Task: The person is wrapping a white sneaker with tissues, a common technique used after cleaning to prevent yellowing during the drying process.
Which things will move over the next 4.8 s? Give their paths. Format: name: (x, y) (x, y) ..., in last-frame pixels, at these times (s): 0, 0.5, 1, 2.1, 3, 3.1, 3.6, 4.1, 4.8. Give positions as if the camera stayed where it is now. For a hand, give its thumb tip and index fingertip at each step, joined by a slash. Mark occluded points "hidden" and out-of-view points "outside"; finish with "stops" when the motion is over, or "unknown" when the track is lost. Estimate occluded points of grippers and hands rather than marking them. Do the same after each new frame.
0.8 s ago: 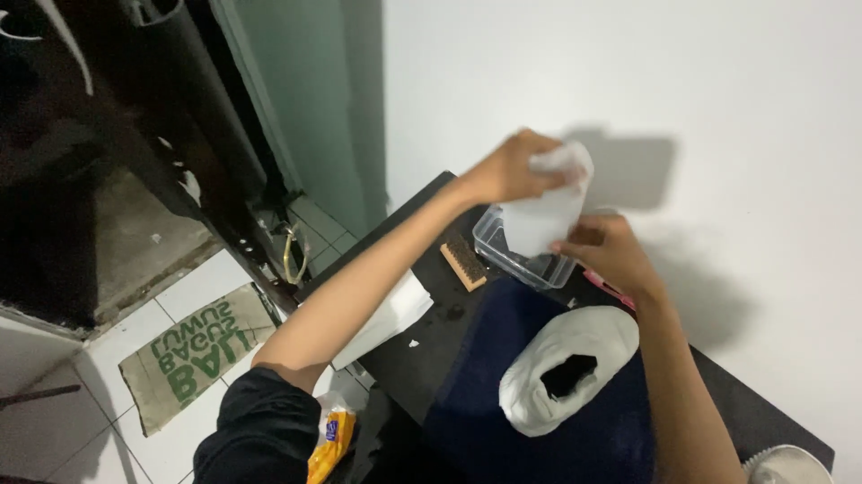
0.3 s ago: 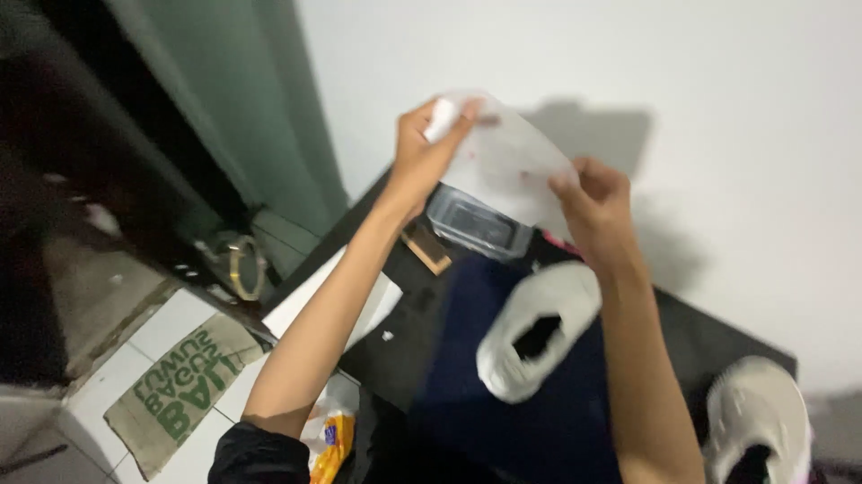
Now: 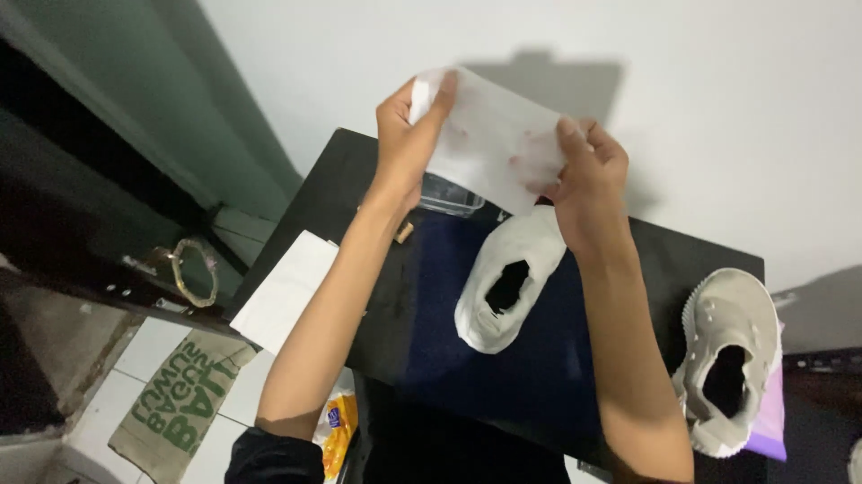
wet white tissue sheet: (493, 138) (525, 192) (540, 181) (539, 216) (542, 231) (541, 231) (530, 230) (534, 224) (516, 223)
left hand: (452, 73)/(459, 100) (488, 151)/(492, 159) (514, 137)/(515, 140) (506, 183)/(503, 179) (519, 206)/(509, 197) (521, 208)/(507, 198) (510, 204)/(501, 199) (511, 203)/(499, 194) (486, 211)/(480, 192)
right hand: (560, 119)/(564, 144) (559, 189)/(575, 180) (568, 192)/(588, 168) (594, 212)/(596, 197) (576, 230)/(581, 218) (573, 230)/(577, 217) (572, 231)/(576, 219) (571, 223)/(577, 209) (555, 211)/(556, 196)

